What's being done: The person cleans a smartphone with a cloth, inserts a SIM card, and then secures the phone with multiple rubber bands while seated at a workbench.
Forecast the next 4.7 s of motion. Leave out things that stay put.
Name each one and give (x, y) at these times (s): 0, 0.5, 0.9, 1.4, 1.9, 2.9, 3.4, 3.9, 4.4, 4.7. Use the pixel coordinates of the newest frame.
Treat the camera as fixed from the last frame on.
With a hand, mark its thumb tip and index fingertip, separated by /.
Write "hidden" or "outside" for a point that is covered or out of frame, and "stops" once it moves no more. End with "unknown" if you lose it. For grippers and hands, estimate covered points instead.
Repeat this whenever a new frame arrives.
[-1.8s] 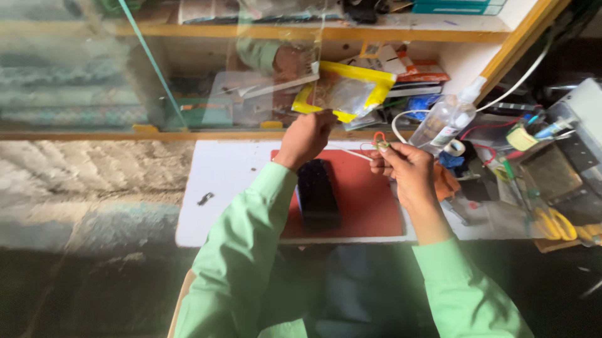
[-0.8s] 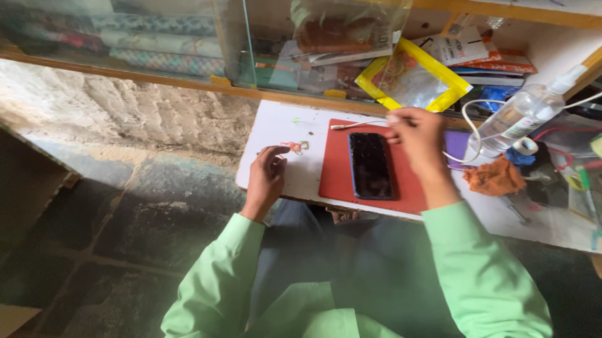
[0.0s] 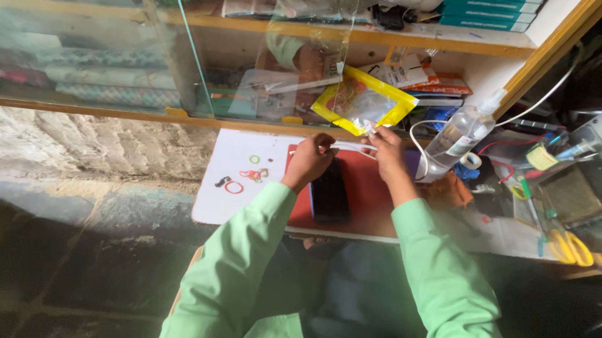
yellow plastic pouch: (364, 101) (356, 98) (347, 97) (341, 99) (336, 106) (342, 105) (343, 100) (348, 97) stops
yellow rubber band: hidden hidden hidden hidden hidden hidden hidden hidden (390, 114) (318, 147)
left hand: (333, 148)/(330, 139) (337, 122)/(337, 119) (336, 120)/(337, 124) (333, 120)/(333, 123) (332, 119)/(336, 119) (330, 120)/(332, 123) (333, 118)/(334, 122) (358, 118)/(350, 118) (345, 131)/(337, 127) (317, 234)/(316, 227)
right hand: (372, 136)/(369, 128) (357, 124)/(352, 123) (347, 113)/(340, 116) (340, 110)/(341, 112) (346, 123)/(342, 124) (346, 124)/(347, 122) (367, 114)/(367, 111) (370, 111)/(368, 113) (380, 116)/(378, 115) (311, 153)/(309, 156)

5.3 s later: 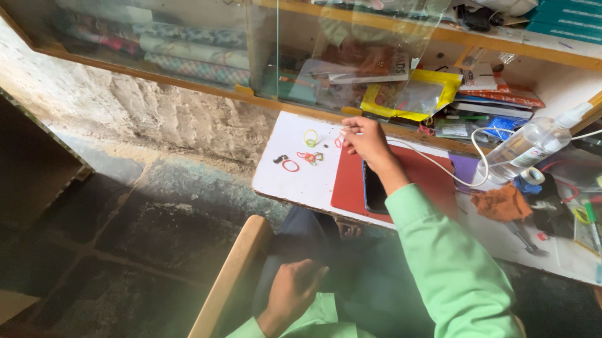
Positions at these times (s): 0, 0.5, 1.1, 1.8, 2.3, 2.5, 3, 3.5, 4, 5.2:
black smartphone with blue edges: (374, 188) (374, 188) (374, 188) (374, 188) (374, 188) (374, 188) (383, 183) (397, 181) (390, 222) (366, 235)
yellow rubber band: (310, 136) (310, 136) (317, 126) (315, 128) (354, 253) (388, 261) hidden hidden hidden (413, 255)
left hand: (325, 270)/(319, 275) (324, 284)/(323, 282) (320, 274)/(315, 274) (321, 271)/(312, 272) (349, 254)/(351, 250) (371, 255)/(369, 252) (388, 177)/(366, 171) (394, 161)/(373, 156) (388, 207)/(389, 202) (358, 222)/(366, 205)
right hand: (343, 133)/(343, 124) (328, 139)/(326, 135) (314, 127)/(318, 125) (317, 126)/(315, 120) (373, 256)/(374, 248) (438, 297)/(421, 250) (388, 193)/(406, 173) (403, 192)/(403, 179) (407, 244)/(408, 228) (491, 324)/(486, 316)

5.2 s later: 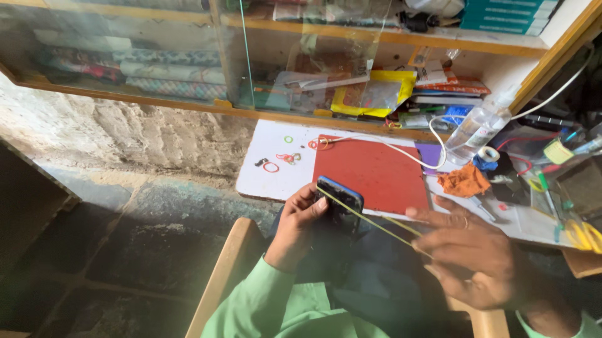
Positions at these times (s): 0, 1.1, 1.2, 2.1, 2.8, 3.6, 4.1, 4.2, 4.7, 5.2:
black smartphone with blue edges: (337, 214) (348, 234) (335, 230) (351, 256) (346, 239) (333, 240) (336, 237) (325, 219) (333, 244) (298, 247)
yellow rubber band: (372, 220) (370, 223) (369, 215) (404, 246) (362, 219) (343, 211) (339, 206) (318, 191) (308, 237) (299, 285)
left hand: (326, 201)/(333, 187) (342, 227)/(345, 206) (329, 215)/(335, 198) (345, 258)/(359, 236) (351, 236)/(357, 212) (331, 216)/(337, 200) (327, 211)/(327, 196) (311, 204)/(308, 189) (341, 256)/(329, 215) (293, 225)/(298, 225)
right hand: (436, 264)/(432, 258) (433, 231)/(423, 223) (453, 248)/(443, 244) (394, 265)/(395, 214) (389, 215)/(386, 208) (364, 223)/(365, 201) (368, 221)/(368, 199) (358, 237)/(354, 213) (356, 244)/(351, 228) (287, 177)/(288, 173)

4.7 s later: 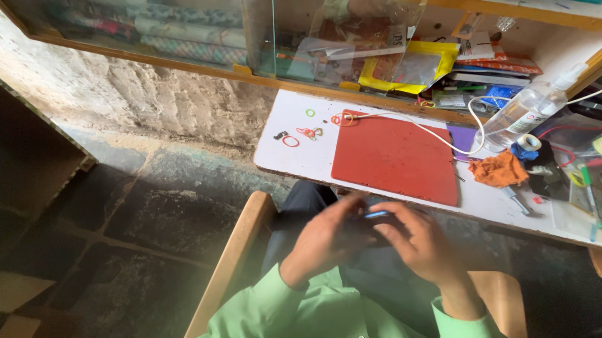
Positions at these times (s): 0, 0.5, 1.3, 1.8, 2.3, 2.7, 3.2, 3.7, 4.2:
black smartphone with blue edges: (362, 230) (320, 230) (338, 235) (335, 223) (356, 224) (357, 227) (360, 234) (349, 217) (346, 238)
yellow rubber band: (331, 218) (318, 266) (320, 263) (322, 261) (358, 265) hidden hidden hidden (345, 284)
red rubber band: (291, 142) (291, 142) (346, 195) (374, 207) (365, 201) (362, 197) (359, 192) (357, 188) (352, 206)
left hand: (365, 240)/(355, 197) (315, 204)/(319, 204) (342, 214)/(342, 187) (329, 192)/(332, 180) (344, 201)/(346, 182) (360, 244)/(375, 222) (363, 232)/(373, 202) (341, 191)/(341, 179) (340, 212)/(343, 200)
right hand: (382, 229)/(378, 211) (310, 152)/(311, 147) (356, 195)/(355, 199) (411, 249)/(438, 254) (485, 243)/(484, 233) (406, 248)/(388, 203) (386, 221)/(381, 207) (391, 212)/(396, 193) (373, 218)/(373, 208)

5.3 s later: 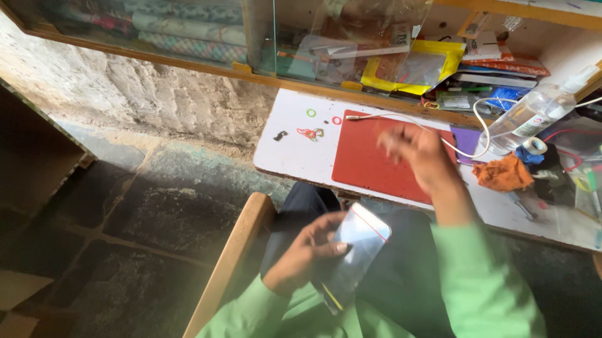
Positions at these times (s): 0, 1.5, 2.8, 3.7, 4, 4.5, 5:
black smartphone with blue edges: (353, 255) (374, 244) (371, 214) (376, 213) (377, 221) (386, 230) (389, 234)
yellow rubber band: (332, 298) hidden (362, 257) (371, 252) (368, 265) (375, 272) (372, 275)
red rubber band: (369, 223) (399, 234) (379, 171) (385, 172) (391, 184) (400, 193) (407, 202)
orange-tan rubber band: hidden (409, 261) (374, 198) (384, 196) (389, 207) (394, 213) (402, 220)
left hand: (345, 249)/(353, 222) (371, 243)/(380, 214) (364, 200)/(377, 188) (357, 187)/(370, 188) (361, 191)/(376, 195) (363, 203)/(380, 204) (369, 201)/(386, 207)
right hand: (391, 143)/(386, 143) (463, 291)/(462, 222) (389, 219)/(393, 201) (407, 203)/(418, 187) (399, 219)/(417, 178) (420, 217)/(422, 186) (423, 227)/(426, 198)

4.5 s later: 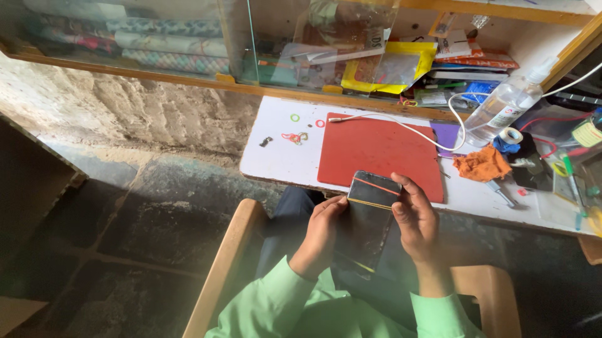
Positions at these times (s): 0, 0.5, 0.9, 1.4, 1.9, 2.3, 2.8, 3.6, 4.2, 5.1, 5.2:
black smartphone with blue edges: (366, 223) (370, 226) (372, 226) (372, 223) (373, 224) (370, 218) (365, 216) (366, 224) (364, 224) (293, 191) (297, 192)
yellow rubber band: (358, 264) (356, 267) (360, 263) (360, 260) (361, 258) (361, 256) (359, 260) (356, 265) (355, 264) (292, 231) (296, 233)
red rubber band: (377, 186) (384, 193) (385, 194) (387, 193) (388, 194) (380, 181) (376, 185) (377, 191) (376, 191) (289, 147) (295, 147)
orange-tan rubber band: (370, 204) (376, 210) (376, 209) (379, 207) (381, 211) (374, 199) (370, 202) (369, 204) (368, 203) (290, 163) (295, 164)
left hand: (343, 198)/(360, 199) (349, 196)/(365, 200) (346, 200)/(363, 205) (353, 192)/(369, 194) (355, 195)/(370, 199) (345, 186)/(365, 194) (344, 189)/(360, 192) (345, 195)/(361, 201) (348, 209)/(356, 211) (283, 185)/(302, 169) (286, 185)/(302, 170)
right hand: (395, 206)/(397, 177) (399, 216)/(401, 188) (404, 209)/(404, 184) (402, 211)/(404, 185) (412, 204)/(408, 192) (399, 217)/(396, 191) (370, 231)/(363, 217) (391, 207)/(383, 215) (389, 208)/(381, 213) (317, 121)/(318, 124) (316, 123)/(316, 125)

